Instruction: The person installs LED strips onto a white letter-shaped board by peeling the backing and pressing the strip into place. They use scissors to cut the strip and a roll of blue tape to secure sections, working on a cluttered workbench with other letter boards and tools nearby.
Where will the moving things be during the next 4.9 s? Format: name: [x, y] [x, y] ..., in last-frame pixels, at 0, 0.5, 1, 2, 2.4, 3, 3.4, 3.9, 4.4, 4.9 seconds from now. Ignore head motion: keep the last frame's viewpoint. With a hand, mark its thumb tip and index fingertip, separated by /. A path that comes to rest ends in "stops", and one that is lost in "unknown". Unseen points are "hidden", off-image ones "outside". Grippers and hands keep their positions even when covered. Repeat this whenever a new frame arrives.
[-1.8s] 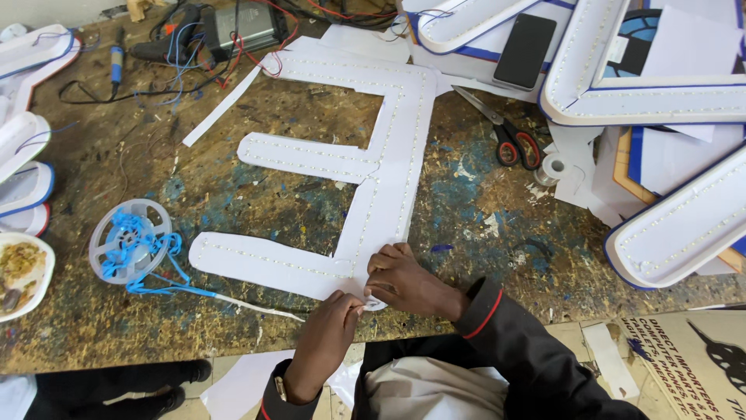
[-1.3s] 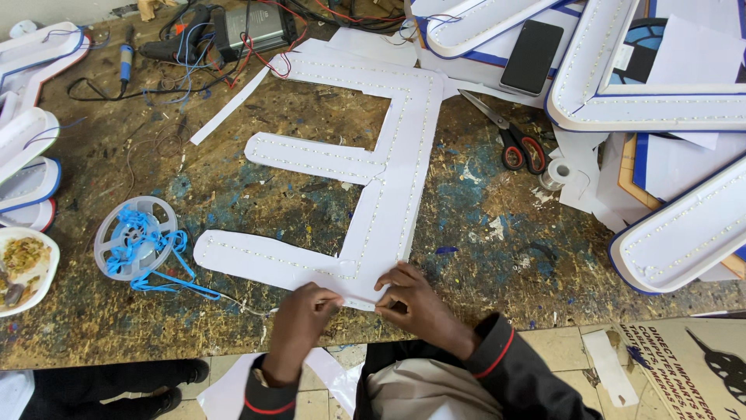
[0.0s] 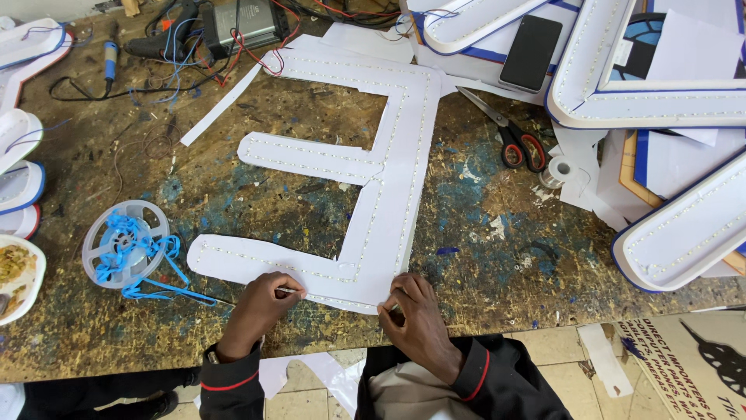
left hand: [304, 291]/[305, 296] [302, 287]/[304, 292] [306, 287]/[308, 290] [307, 284]/[308, 289] [306, 284]/[307, 290] [307, 288]/[306, 294] [308, 287]/[301, 294] [291, 282]/[285, 284] [301, 265]/[298, 244] [264, 261]/[269, 243]
right hand: [381, 310]/[381, 306] [379, 310]/[382, 307] [383, 303]/[382, 300] [383, 302]/[376, 293] [385, 303]/[378, 294] [382, 304]/[380, 299] [380, 308]/[376, 306] [365, 294]/[370, 285] [352, 286]/[358, 281] [350, 284]/[357, 276]

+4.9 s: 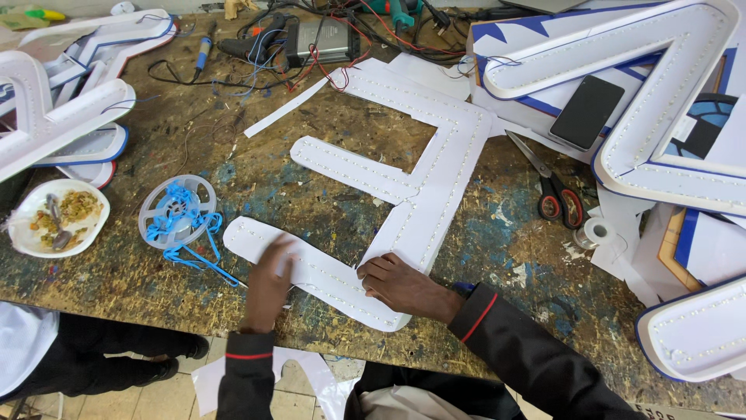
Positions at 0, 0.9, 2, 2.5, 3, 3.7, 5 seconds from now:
white LED strip: [326, 286] [315, 292] [348, 274] [348, 279] [350, 276] [353, 266] [330, 263]
left hand: [290, 255]/[298, 240] [235, 228]/[244, 221] [361, 294]/[358, 284] [352, 286]/[350, 274] [338, 268]/[338, 279] [337, 275]/[347, 265] [326, 257]/[309, 248]
right hand: [362, 295]/[371, 289] [367, 286]/[366, 283] [357, 284]/[363, 285] [353, 275]/[354, 287] [355, 282]/[366, 288] [367, 262]/[359, 259] [346, 272]/[348, 279]

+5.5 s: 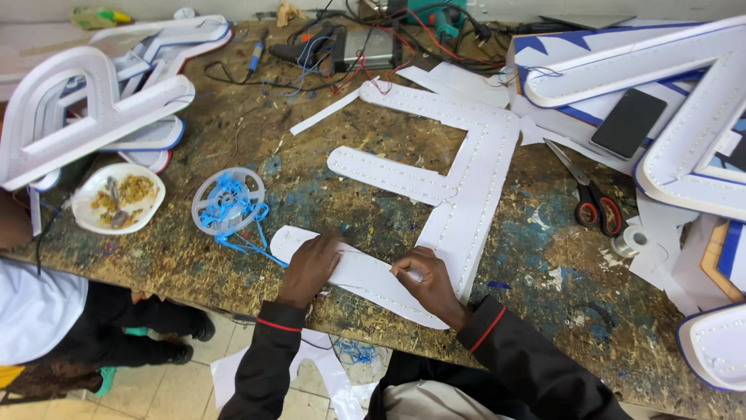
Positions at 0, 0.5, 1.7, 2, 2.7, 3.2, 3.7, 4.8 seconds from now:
left hand: [344, 253]/[338, 247] [327, 238]/[320, 241] [317, 250]/[313, 252] [323, 249]/[317, 252] stops
right hand: [393, 266]/[391, 268] [393, 266]/[389, 268] [396, 285]/[402, 268] [399, 281]/[402, 290] [399, 281]/[402, 285] [401, 278]/[405, 281] [401, 280]/[404, 278] [422, 280]/[427, 286]

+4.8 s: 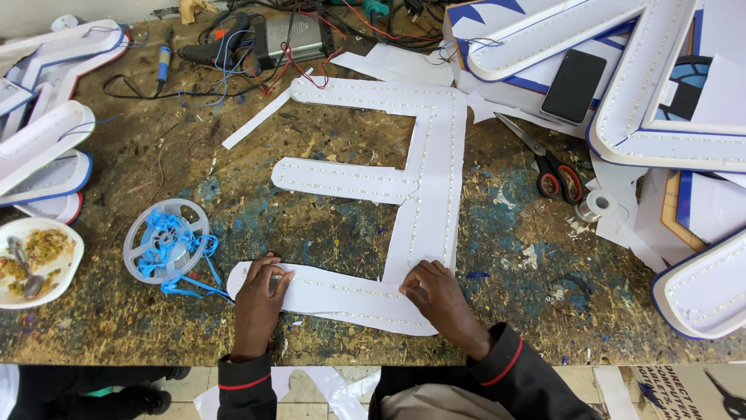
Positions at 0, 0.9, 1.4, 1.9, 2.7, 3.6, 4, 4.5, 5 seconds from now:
white LED strip: [329, 286] [306, 279] [280, 275] [282, 274] [275, 274] stops
left hand: [289, 277]/[284, 275] [290, 271]/[280, 258] [227, 284]/[231, 277] [239, 268]/[240, 275] [234, 269]/[243, 270] [239, 272]/[241, 275] [234, 264]/[236, 270] stops
right hand: [401, 287]/[407, 292] [319, 303]/[319, 285] [290, 310]/[292, 273] [292, 309]/[293, 273] [290, 312]/[288, 277] stops

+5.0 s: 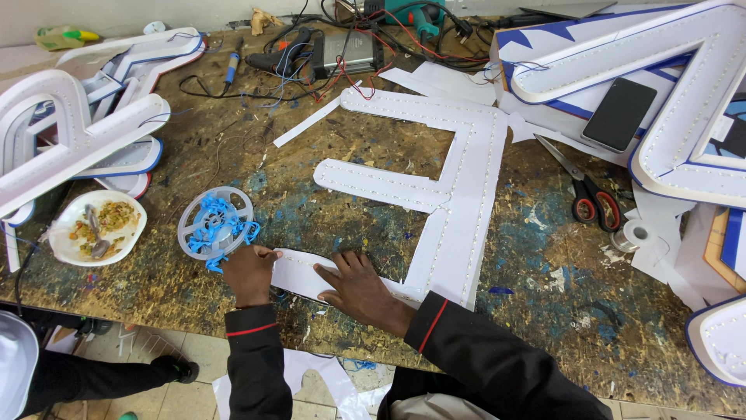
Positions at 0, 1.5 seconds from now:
white LED strip: [305, 262] [349, 302]
left hand: [275, 250]/[272, 256] [331, 304]/[328, 303]
right hand: [318, 296]/[315, 264] [424, 332]/[424, 329]

